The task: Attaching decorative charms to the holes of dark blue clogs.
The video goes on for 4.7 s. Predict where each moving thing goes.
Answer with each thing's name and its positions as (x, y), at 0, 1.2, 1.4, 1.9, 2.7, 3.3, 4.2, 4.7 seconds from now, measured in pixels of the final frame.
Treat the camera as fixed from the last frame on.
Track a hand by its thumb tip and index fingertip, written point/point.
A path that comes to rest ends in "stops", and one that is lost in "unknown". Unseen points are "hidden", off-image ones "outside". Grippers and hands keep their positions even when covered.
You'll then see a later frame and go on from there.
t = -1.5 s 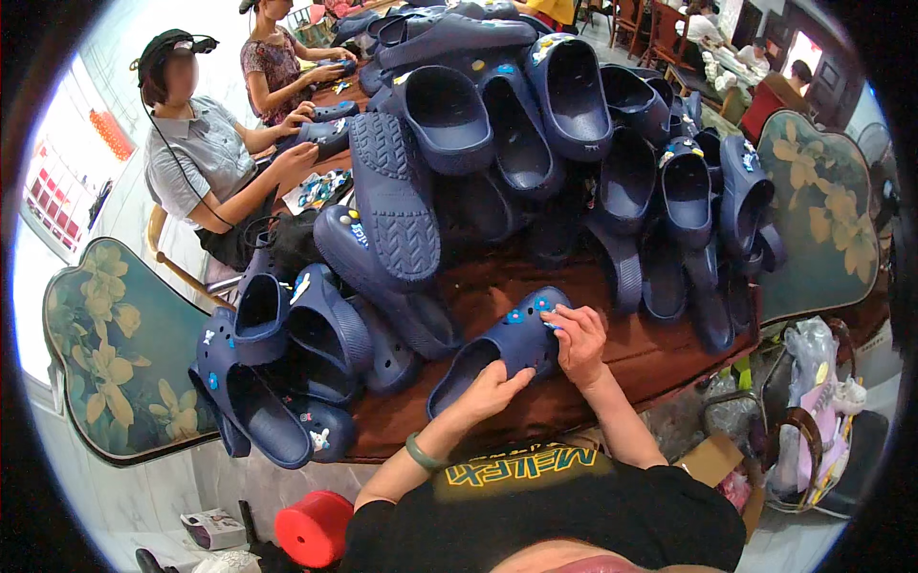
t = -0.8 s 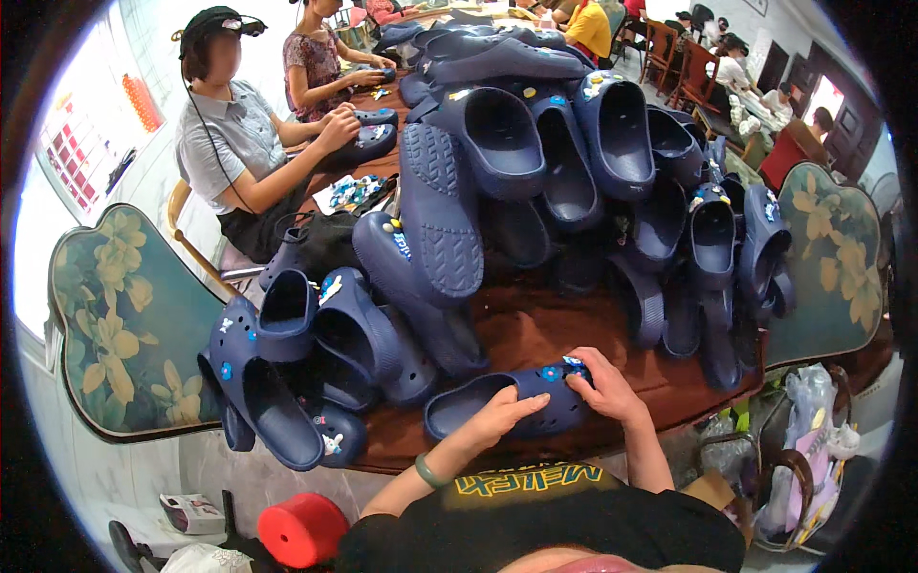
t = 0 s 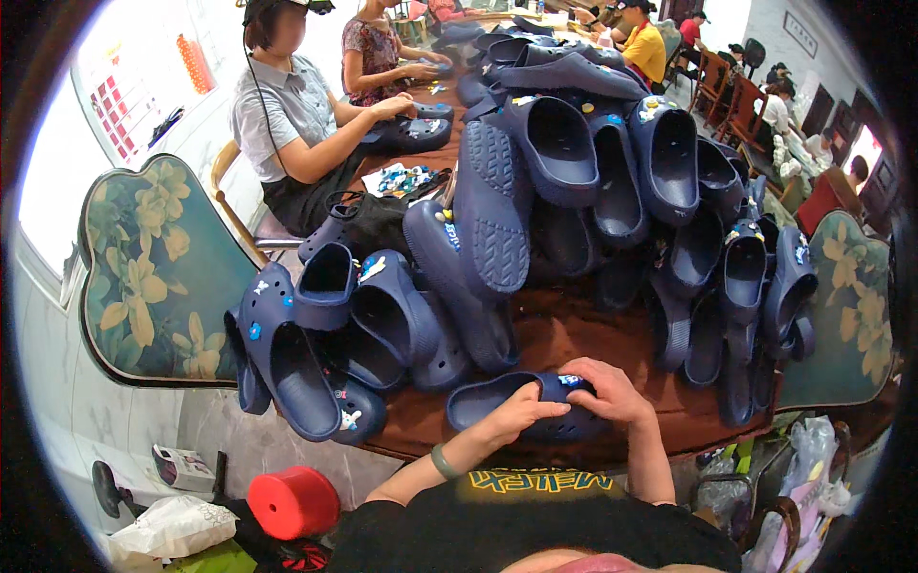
blue and white Alice banner charm: (571, 380) (616, 364) (615, 369) (608, 370) (621, 355) (610, 354) (546, 434) (562, 416)
left hand: (566, 408)/(574, 393) (565, 397)/(574, 392) (566, 396)/(573, 389) (563, 395)/(570, 389) (561, 395)/(567, 387) (546, 406)/(552, 400) (534, 380)/(539, 418) (553, 405)/(550, 406)
right hand: (573, 384)/(567, 373) (590, 376)/(613, 357) (592, 379)/(619, 362) (588, 397)/(608, 355) (607, 353)/(611, 351) (609, 367)/(610, 349) (559, 448)/(552, 437) (570, 436)/(564, 422)

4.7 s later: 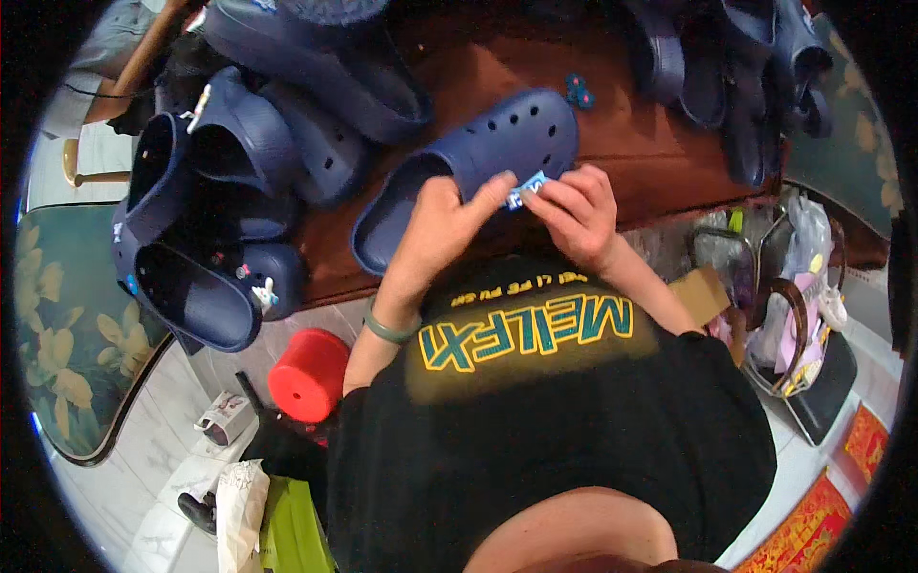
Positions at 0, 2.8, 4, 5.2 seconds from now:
dark blue clog with Alice and flower charms: (468, 178) (464, 184) (464, 184) (459, 206)
blue and white Alice banner charm: (525, 191) (508, 202) (508, 202) (522, 222)
blue flower charm: (581, 97) (581, 97) (581, 97) (508, 150)
right hand: (544, 214)/(529, 197) (577, 153)/(579, 143) (589, 147)/(587, 141) (519, 163)/(515, 145)

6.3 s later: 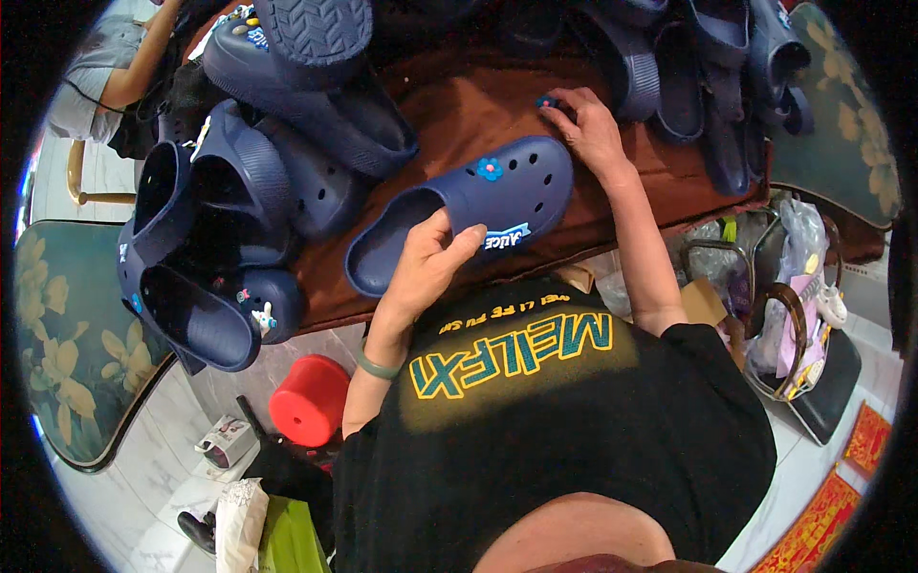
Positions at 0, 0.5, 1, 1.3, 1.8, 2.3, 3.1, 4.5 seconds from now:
blue flower charm: (546, 103) (535, 150) (528, 166) (531, 161) (532, 162) (529, 159) (525, 158) (513, 156)
small round pink and grey charm: hidden (557, 120) hidden hidden hidden (557, 121) (535, 201) (525, 195)
right hand: (548, 107)/(557, 93) (550, 152)/(548, 132) (543, 167)/(547, 155) (535, 160)/(521, 142) (531, 164)/(522, 150) (567, 126)/(567, 114) (541, 210)/(544, 193) (535, 206)/(530, 190)

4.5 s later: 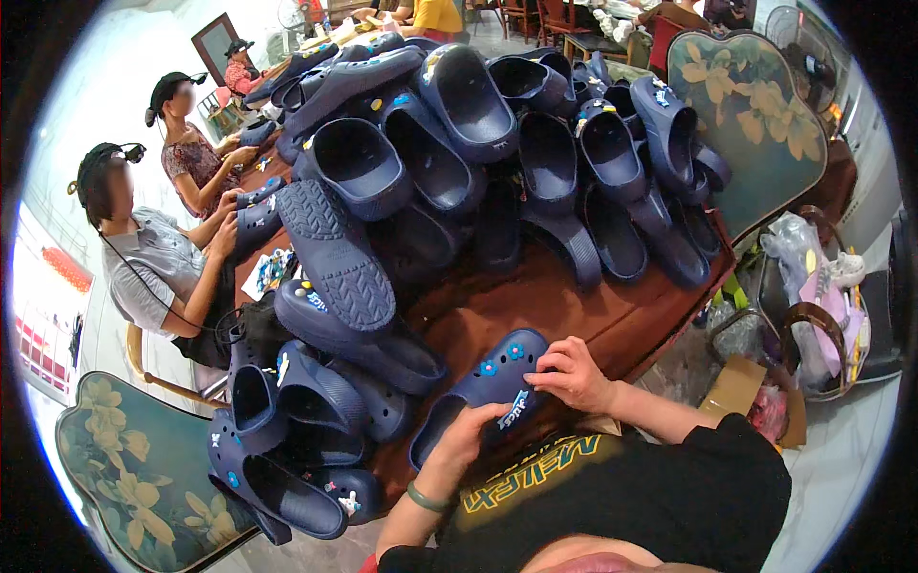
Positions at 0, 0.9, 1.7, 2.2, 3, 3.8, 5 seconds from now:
dark blue clog with Alice and flower charms: (480, 397) (478, 398) (494, 357) (388, 68) (413, 87) outside hidden
blue and white Alice banner charm: (514, 410) (510, 408) (502, 368) (367, 26) hidden hidden hidden
blue flower charm: (488, 368) (484, 366) (457, 329) hidden hidden hidden hidden
blue flower charm: (515, 352) (512, 349) (478, 291) hidden hidden hidden hidden
small round pink and grey charm: (529, 378) (525, 378) (516, 313) hidden hidden hidden hidden
dark blue clog with yellow ring charm: (610, 148) (610, 148) (610, 148) (610, 148) (610, 148) (610, 148) (607, 121)
left hand: (507, 410)/(516, 393) (503, 407)/(512, 392) (492, 413)/(481, 351) (366, 39)/(382, 32) (569, 118)/(538, 117) (520, 36)/(492, 30) (600, 154)/(588, 134)
right hand: (541, 383)/(531, 374) (540, 396)/(526, 379) (539, 395)/(535, 376) (532, 402)/(527, 388) (524, 407)/(519, 394) (529, 405)/(521, 392) (533, 401)/(528, 389)

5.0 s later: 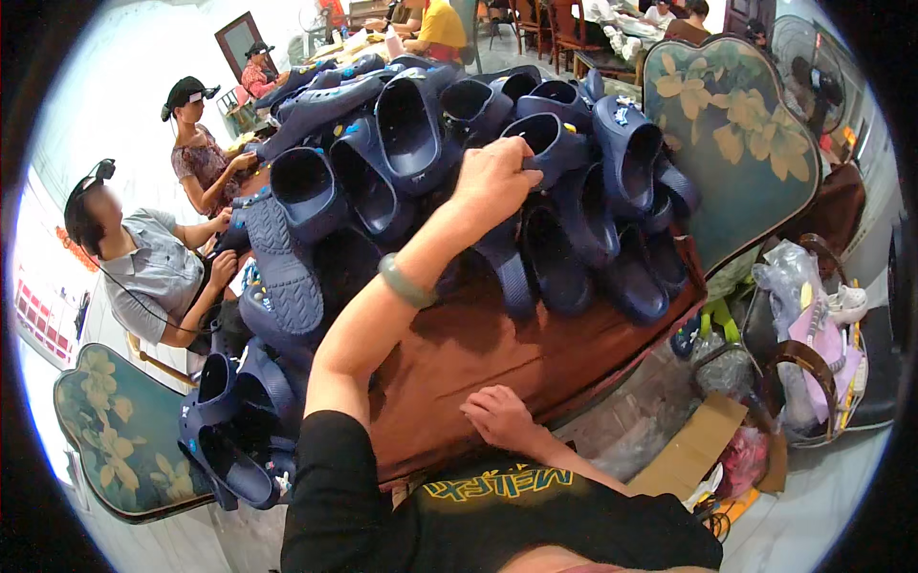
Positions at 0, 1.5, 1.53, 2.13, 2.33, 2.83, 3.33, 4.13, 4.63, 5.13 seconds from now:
dark blue clog with yellow ring charm: (545, 146) (421, 416) (422, 415) (422, 411) (430, 413) (422, 407) (419, 407) stops
white bunny charm: hidden hidden hidden (418, 375) (424, 375) (454, 353) (453, 350) stops
blue flower charm: hidden hidden hidden (453, 374) (467, 383) (446, 370) (444, 366) (462, 360) (474, 356) (474, 357)
left hand: (541, 180)/(531, 160) (436, 415)/(438, 406) (435, 414)/(438, 404) (431, 409)/(437, 391) (442, 420)/(450, 400) (434, 414)/(443, 395) (430, 409)/(437, 389) (429, 407)/(439, 387) (434, 412)/(440, 394) (441, 413)/(439, 406)
right hand: (473, 417)/(466, 405) (406, 379)/(420, 377) (406, 377)/(421, 377) (402, 369)/(420, 371) (416, 372)/(413, 369) (463, 366)/(448, 350) (442, 378)/(433, 358) (466, 384)/(451, 347) (462, 390)/(454, 361) (471, 376)/(457, 357)

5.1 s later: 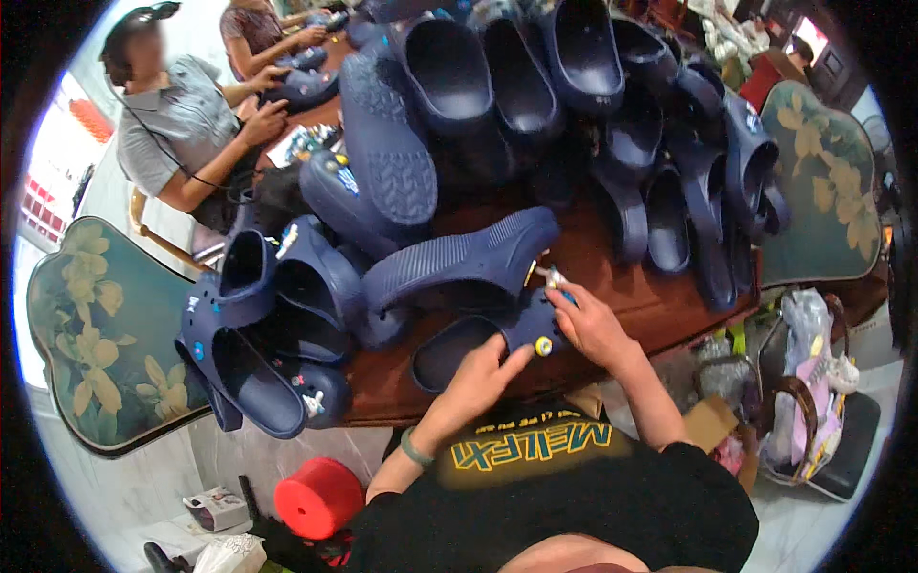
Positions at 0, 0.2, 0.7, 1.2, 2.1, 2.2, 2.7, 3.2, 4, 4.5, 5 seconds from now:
dark blue clog with yellow ring charm: (491, 340) (511, 335) (476, 340) (486, 339) (492, 345) (504, 341) (489, 339) (498, 347) (480, 346) stops
dark blue clog with many colorful charms: (462, 265) (462, 265) (468, 243) (287, 247) (274, 266) stops
left hand: (528, 353)/(517, 342) (480, 333)/(468, 289) (417, 257)/(404, 232) (277, 301)/(262, 277) (333, 366)/(302, 349) (438, 379)/(431, 359) (537, 355)/(516, 316) (539, 360)/(524, 328) (521, 359)/(510, 330) unknown
right hand: (559, 316)/(550, 292) (555, 325)/(552, 295) (545, 313)/(540, 292) (553, 316)/(546, 291) (560, 329)/(555, 293) (562, 336)/(551, 294) (572, 313)/(564, 288) (579, 315)/(571, 296) (539, 329)/(557, 329) stops

